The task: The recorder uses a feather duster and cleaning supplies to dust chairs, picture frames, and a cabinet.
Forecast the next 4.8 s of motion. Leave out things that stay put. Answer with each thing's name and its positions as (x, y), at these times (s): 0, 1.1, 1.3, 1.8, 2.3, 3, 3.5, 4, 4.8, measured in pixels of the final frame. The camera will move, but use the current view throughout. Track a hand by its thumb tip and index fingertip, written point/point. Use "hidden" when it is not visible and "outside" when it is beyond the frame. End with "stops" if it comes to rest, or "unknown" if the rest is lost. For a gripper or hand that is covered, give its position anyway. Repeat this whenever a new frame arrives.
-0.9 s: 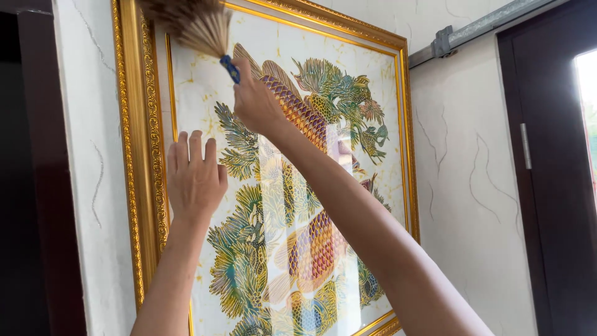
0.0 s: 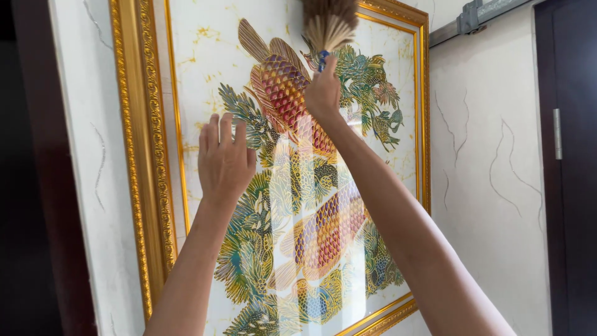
brown feather duster with blue handle: (329, 21) (430, 61) (434, 64) (429, 106) (428, 107) (421, 164) (418, 182) (427, 262) (389, 303)
left hand: (245, 146)/(239, 123) (304, 164)/(300, 141) (308, 171)/(303, 147) (333, 181)/(328, 158) (345, 200)/(343, 178) (336, 218)/(334, 198) (333, 244)/(332, 224) (341, 292)/(341, 268) outside/(328, 316)
right hand: (315, 74)/(323, 56) (416, 101)/(426, 91) (420, 102)/(428, 93) (407, 133)/(416, 129) (404, 131)/(407, 134) (393, 181)/(393, 183) (396, 211)/(389, 215) (402, 275)/(393, 278) outside

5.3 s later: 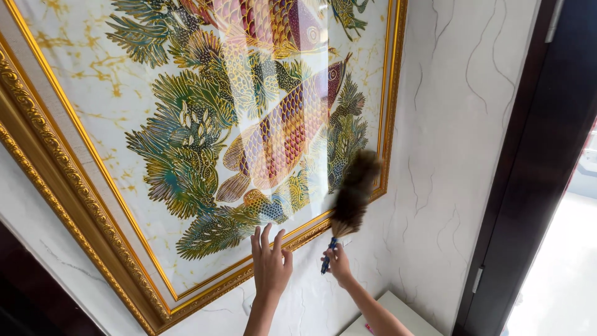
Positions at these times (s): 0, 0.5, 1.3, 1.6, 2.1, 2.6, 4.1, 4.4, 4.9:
brown feather duster with blue handle: (352, 199) (358, 196) (302, 205) (365, 186) (311, 221) (285, 252) (216, 289) (230, 245) (292, 194)
left hand: (283, 248)/(281, 231) (280, 248)/(278, 232) (283, 250)/(280, 235) (278, 256)/(276, 241) (281, 256)/(280, 244) (282, 259)/(278, 245) (267, 287)/(269, 283) (268, 284)/(270, 282) (279, 279)/(282, 280)
right hand: (330, 248)/(330, 247) (334, 244)/(335, 242) (328, 250)/(327, 244) (340, 236)/(341, 234) (325, 272)/(325, 266) (313, 289)/(312, 280) (284, 299)/(279, 291) (283, 297)/(278, 288) (291, 274)/(291, 264)

